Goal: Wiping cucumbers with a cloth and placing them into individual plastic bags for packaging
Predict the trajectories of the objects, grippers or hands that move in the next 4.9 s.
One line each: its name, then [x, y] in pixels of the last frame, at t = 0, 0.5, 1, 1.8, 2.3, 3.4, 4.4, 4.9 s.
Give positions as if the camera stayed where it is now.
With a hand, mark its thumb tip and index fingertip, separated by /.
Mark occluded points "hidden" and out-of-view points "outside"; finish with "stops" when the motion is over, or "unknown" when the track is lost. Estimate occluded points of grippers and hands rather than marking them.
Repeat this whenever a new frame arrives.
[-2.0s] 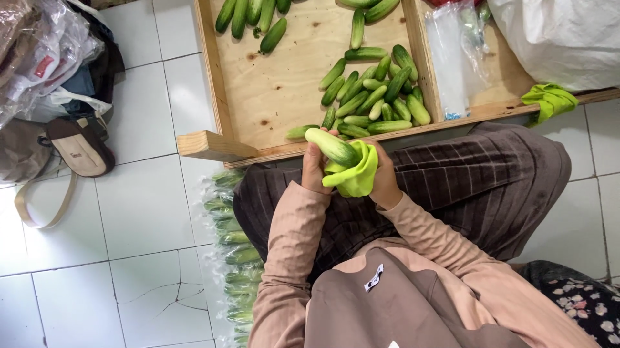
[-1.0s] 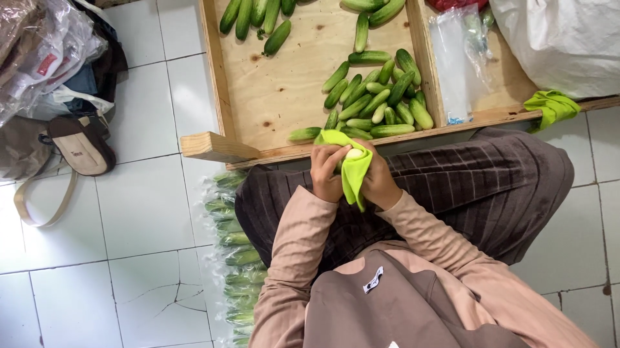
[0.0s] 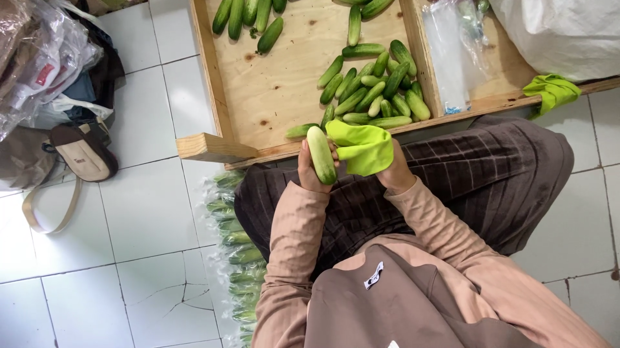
pale green cucumber: [322, 156] [347, 157] [345, 154] [340, 168] [340, 175] [357, 145] [351, 157] [337, 148]
lime green cloth: [362, 148] [348, 145] [356, 144] [362, 153] [349, 160] [371, 141] [366, 154] [352, 160]
left hand: [305, 144]/[323, 134] [332, 146]/[337, 148] [337, 150]/[341, 140] [319, 169]/[349, 159] [325, 163]/[350, 154] [340, 152]/[358, 162] [348, 139]/[357, 128] [338, 136]/[342, 126]
right hand: [355, 148]/[351, 132] [345, 154]/[346, 135] [351, 153]/[354, 143] [347, 162]/[346, 139] [344, 175]/[342, 143] [355, 159]/[354, 129] [342, 161]/[341, 138] [340, 159]/[338, 140]

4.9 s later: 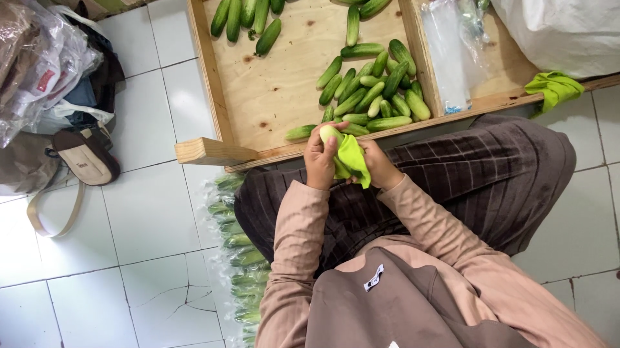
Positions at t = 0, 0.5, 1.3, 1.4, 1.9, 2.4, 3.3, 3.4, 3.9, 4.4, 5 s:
pale green cucumber: [335, 148] [318, 147] [307, 151] [308, 153] [315, 147] [300, 150] [208, 199] [202, 188] [234, 190] [400, 137] [445, 126]
lime green cloth: [351, 159] [336, 162] [337, 163] [342, 162] [331, 161] [318, 149] [214, 135] [208, 147] stops
left hand: [335, 136]/[339, 126] [304, 132]/[306, 131] [294, 143]/[294, 139] [279, 157]/[298, 138] [307, 148]/[312, 134] [297, 149]/[292, 138] [216, 187]/[206, 181] [209, 177]/[201, 173] [227, 178]/[226, 173] [389, 112]/[404, 108] [443, 93]/[453, 84]
right hand: [339, 158]/[336, 139] [333, 166]/[335, 141] [325, 160]/[323, 140] [326, 160]/[324, 142] [322, 156]/[319, 135] [312, 145]/[310, 128] [210, 134]/[201, 132] [197, 125]/[191, 123] [250, 163]/[240, 159] [390, 151]/[391, 132] [439, 137]/[444, 124]

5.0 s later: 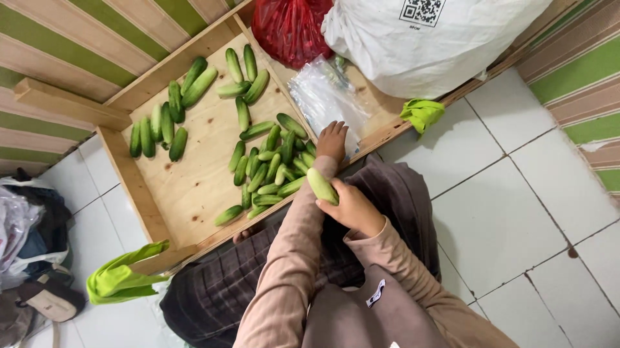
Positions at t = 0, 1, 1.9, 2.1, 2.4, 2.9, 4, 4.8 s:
pale green cucumber: [323, 187] [323, 182] [307, 195] [288, 207] [271, 214] [265, 216] [221, 238] [211, 245]
small clear plastic bag: hidden [329, 110] [280, 224] [266, 233] [251, 241] [247, 250] [218, 237] [220, 240]
left hand: [343, 139]/[348, 128] [348, 146]/[345, 141] [282, 209]/[278, 210] [264, 221]/[255, 223] [254, 231]/[244, 232] [218, 232]/[236, 234] [231, 232]/[235, 219] [211, 230]/[229, 222]
right hand: [316, 200]/[325, 183] [318, 196]/[324, 182] [288, 214]/[294, 193] [267, 225]/[271, 207] [254, 236]/[259, 221] [252, 243]/[255, 226] [231, 245]/[212, 231] [217, 249]/[202, 231]

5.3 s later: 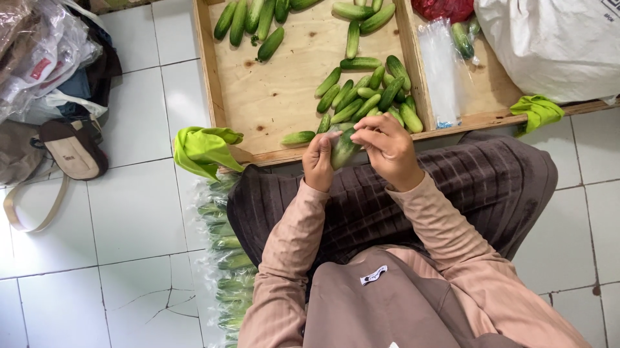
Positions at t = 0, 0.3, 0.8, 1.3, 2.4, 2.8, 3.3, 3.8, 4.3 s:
pale green cucumber: [345, 148] [339, 148] [343, 148] [336, 155] [332, 158] [337, 156] hidden hidden hidden
small clear plastic bag: [343, 149] [339, 152] [342, 151] [339, 150] [341, 156] [343, 155] [358, 159] [363, 164] [368, 155]
left hand: [325, 136]/[341, 132] [312, 138]/[330, 135] [321, 138]/[325, 143] [315, 139]/[329, 145] [325, 142]/[332, 145] [324, 141]/[330, 142] [357, 154]/[358, 153] [379, 178]/[367, 136] [368, 163]/[373, 152]
right hand: [354, 135]/[351, 135] [356, 141]/[354, 131] [351, 144]/[355, 146] [357, 140]/[363, 142] [363, 159]/[365, 127] [349, 151]/[349, 149] [347, 158]/[347, 133] [351, 160]/[350, 160] [368, 139]/[367, 141]

